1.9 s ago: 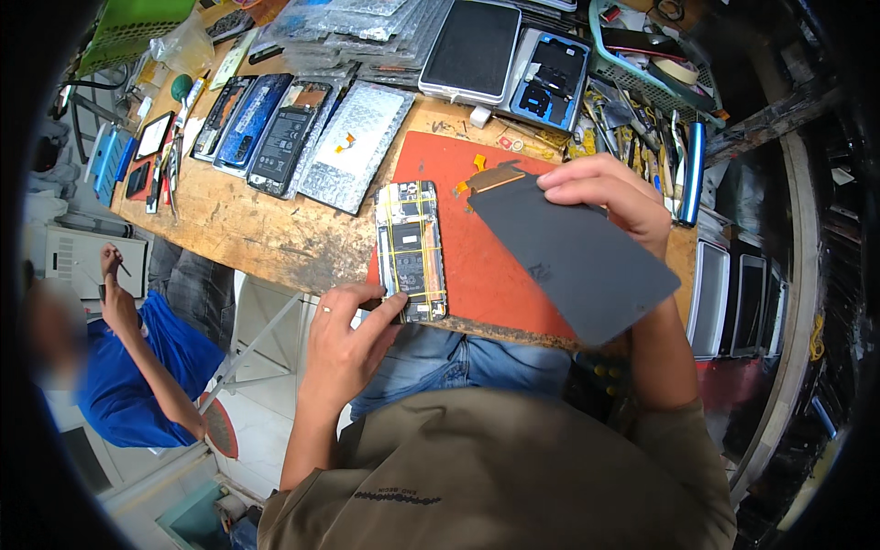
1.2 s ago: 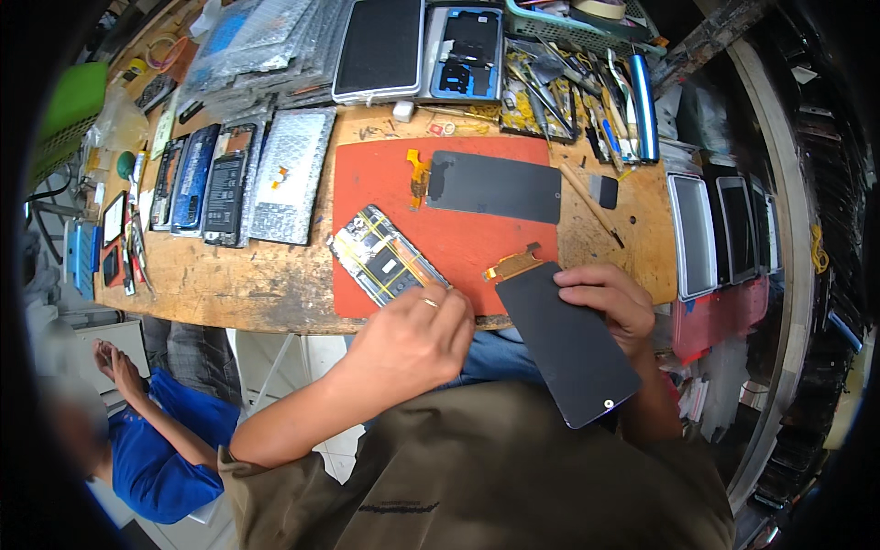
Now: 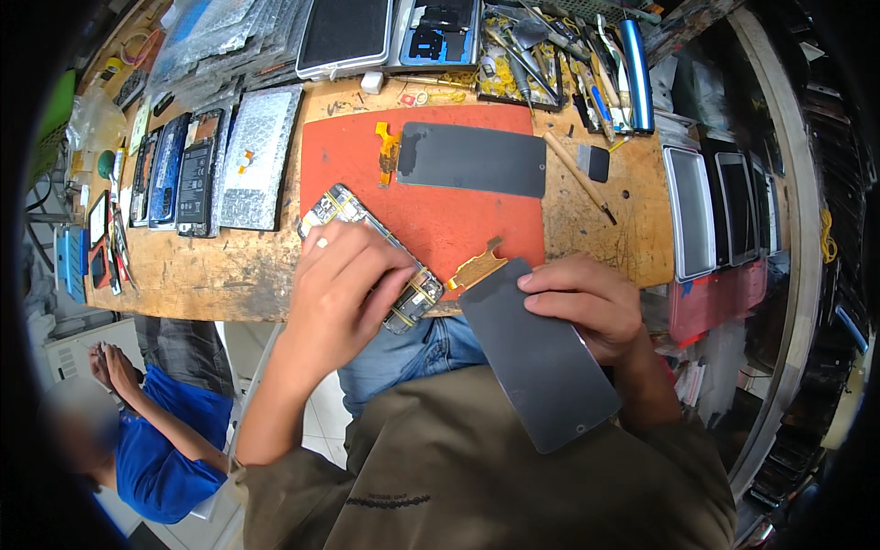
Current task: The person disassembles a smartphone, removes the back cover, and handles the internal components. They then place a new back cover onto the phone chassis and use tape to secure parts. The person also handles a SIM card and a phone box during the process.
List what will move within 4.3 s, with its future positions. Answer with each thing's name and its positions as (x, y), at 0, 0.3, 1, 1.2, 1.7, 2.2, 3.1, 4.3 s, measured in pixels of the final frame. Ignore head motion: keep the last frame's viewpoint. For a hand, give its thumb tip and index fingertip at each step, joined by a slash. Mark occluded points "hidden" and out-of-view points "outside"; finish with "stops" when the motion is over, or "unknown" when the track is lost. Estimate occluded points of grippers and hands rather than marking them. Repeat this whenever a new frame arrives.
black phone screen with brown flex cable: (536, 351) (512, 347) (517, 343) (520, 344) (522, 345) (523, 346) (525, 343) (403, 204)
left hand: (407, 279)/(404, 269) (403, 323)/(408, 302) (423, 323)/(429, 292) (423, 327)/(429, 295) (413, 336)/(420, 310) (416, 332)/(420, 308) (424, 328)/(430, 295) (419, 329)/(429, 301)
right hand: (529, 324)/(531, 301) (516, 320)/(510, 302) (519, 316)/(517, 298) (519, 318)/(517, 297) (516, 318)/(516, 293) (514, 315)/(515, 294) (524, 305)/(513, 286) (461, 234)/(433, 183)

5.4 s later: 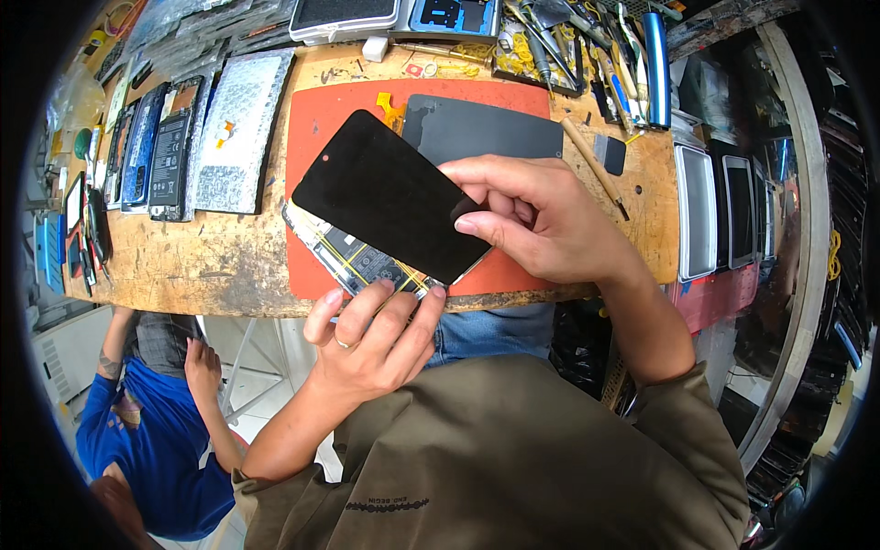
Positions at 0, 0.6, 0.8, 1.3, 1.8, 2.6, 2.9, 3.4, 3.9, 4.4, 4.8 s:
open phone chassis with yellow rubber bands: (355, 258) (360, 227) (362, 229) (355, 247) (355, 246) (354, 246) (352, 250) (351, 240) (359, 235) stops
black phone screen with brown flex cable: (392, 197) (468, 136) (440, 143) (394, 178) (396, 186) (396, 187) (391, 189) (396, 187) (408, 189) stops
left hand: (417, 321)/(429, 293) (430, 309)/(441, 271) (420, 317)/(423, 289) (412, 322)/(418, 295) (418, 313)/(427, 285) (422, 316)/(430, 287) (423, 315)/(432, 285) (432, 317)/(434, 285) (417, 311)/(427, 279) (416, 311)/(423, 284) (417, 318)/(422, 290)
right hand: (464, 226)/(433, 172) (529, 195)/(510, 131) (503, 201)/(485, 145) (463, 213)/(440, 161) (466, 216)/(440, 169) (467, 220)/(441, 171) (463, 222)/(432, 172) (466, 217)/(441, 169) (463, 207)/(446, 155) (468, 324)/(453, 296) (467, 315)/(444, 288)

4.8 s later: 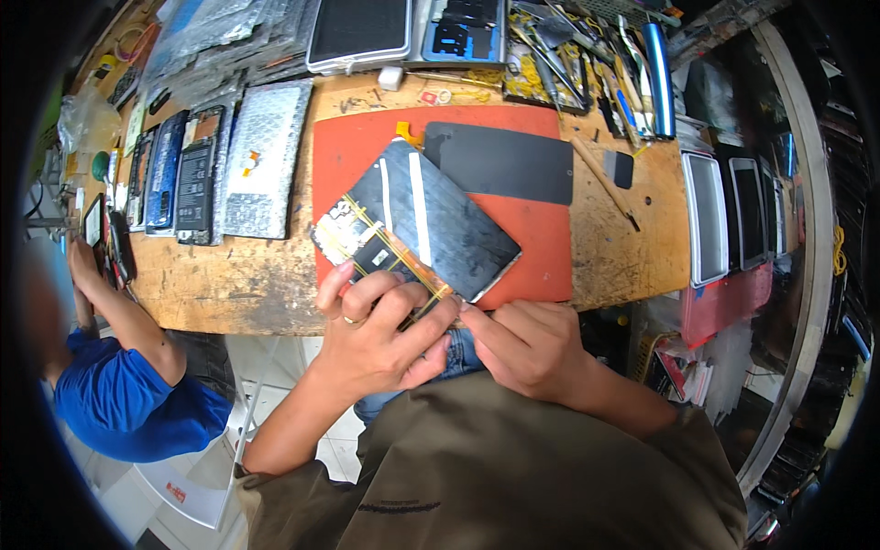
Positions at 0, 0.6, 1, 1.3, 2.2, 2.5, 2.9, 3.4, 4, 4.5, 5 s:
open phone chassis with yellow rubber bands: (385, 258) (402, 279) (395, 264) (402, 260) (401, 258) (393, 259) (386, 266) (385, 265) (388, 265) (390, 267) (403, 281)
left hand: (441, 338)/(445, 311) (363, 269)/(378, 233) (299, 259)/(294, 242) (354, 280)/(299, 212) (363, 280)/(331, 205) (359, 279)/(323, 204) (349, 275)/(312, 203) (349, 276)/(309, 208) (352, 278)/(311, 208) (320, 272)/(315, 264) (370, 227)/(363, 220)
right hand: (488, 334)/(466, 309) (492, 331)/(473, 315) (444, 345)/(430, 324) (457, 343)/(439, 318) (452, 343)/(437, 321) (454, 355)/(439, 321) unknown

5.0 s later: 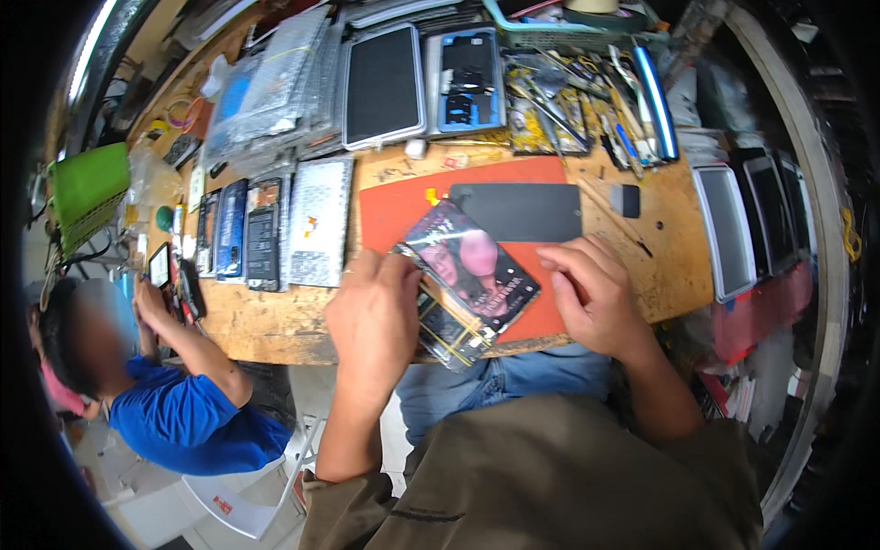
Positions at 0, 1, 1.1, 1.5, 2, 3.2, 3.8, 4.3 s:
open phone chassis with yellow rubber bands: (443, 319) (435, 310) (435, 311) (433, 310) (428, 307) (421, 298) (426, 298) (447, 333)
black phone screen with brown flex cable: (469, 265) (469, 265) (469, 265) (469, 265) (469, 265) (470, 261) (469, 261) (551, 207)
black phone screen with orange flex cable: (516, 212) (516, 212) (516, 212) (516, 212) (516, 212) (516, 212) (516, 212) (489, 216)
left hand: (413, 275)/(406, 270) (404, 324)/(399, 246) (403, 322)/(399, 247) (403, 327)/(395, 257) (409, 332)/(409, 333) (469, 352)/(463, 348) (467, 342)/(462, 341) (473, 243)/(470, 200)
right hand: (562, 274)/(549, 254) (560, 302)/(559, 287) (555, 310)/(553, 296) (535, 343)/(532, 331) (567, 306)/(566, 293) (510, 280)/(514, 247) (507, 276)/(511, 259) (592, 219)/(585, 204)

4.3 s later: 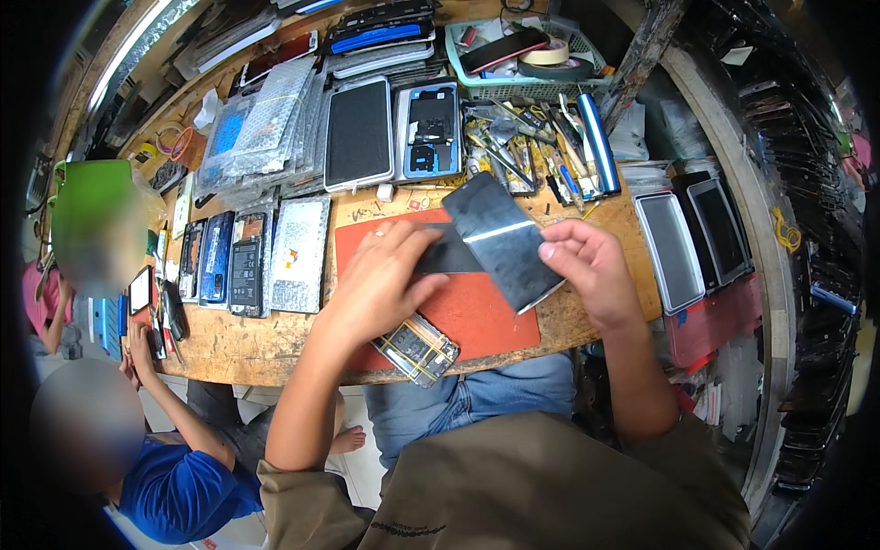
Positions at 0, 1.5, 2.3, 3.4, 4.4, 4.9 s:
open phone chassis with yellow rubber bands: (410, 344) (410, 344) (410, 344) (400, 322) stops
black phone screen with brown flex cable: (502, 241) (387, 136) (392, 152) stops
black phone screen with orange flex cable: (448, 250) (399, 315) (459, 280) (542, 375) (516, 397) (512, 393)
left hand: (434, 275)/(431, 236) (385, 346)/(388, 265) (421, 315)/(430, 292) (462, 384)/(458, 362) stops
right hand: (538, 249)/(532, 237) (426, 140)/(431, 124) (516, 258)/(501, 261) (524, 351)/(518, 329) (528, 371)/(509, 361) (523, 372)/(507, 363)

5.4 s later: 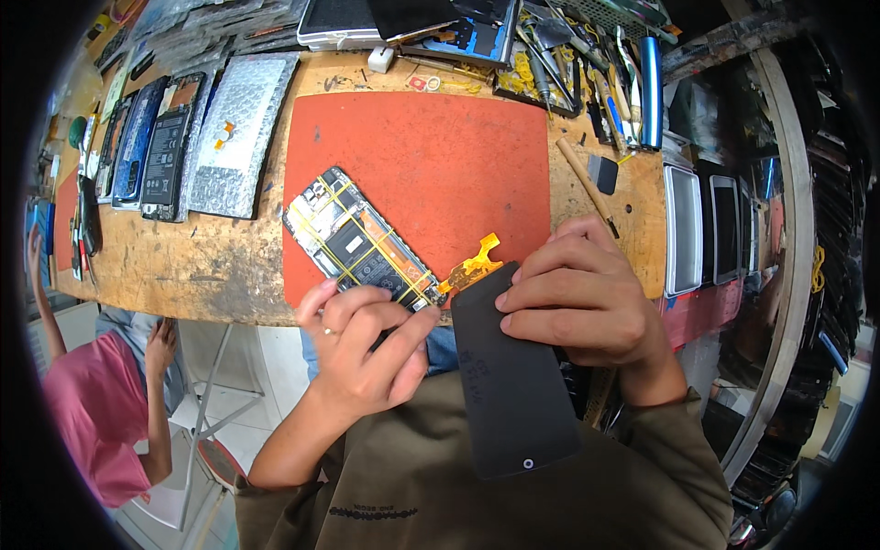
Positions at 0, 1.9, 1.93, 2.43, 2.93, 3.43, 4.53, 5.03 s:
black phone screen with orange flex cable: (513, 370) (507, 375) (507, 375) (503, 369) (488, 356) (405, 202) (418, 207) (430, 203)
left hand: (416, 340)/(427, 314) (418, 335)/(432, 300) (418, 336)/(432, 301) (416, 336)/(430, 297) (415, 332)/(430, 293) (413, 330)/(430, 299) (303, 298)/(300, 285) (340, 263)/(288, 188)
right hand: (530, 332)/(517, 320) (526, 329)/(512, 320) (525, 330)/(512, 321) (527, 313)/(505, 308) (510, 301)/(497, 293) (464, 236)/(440, 187) (471, 342)/(466, 319) (418, 338)/(408, 316)

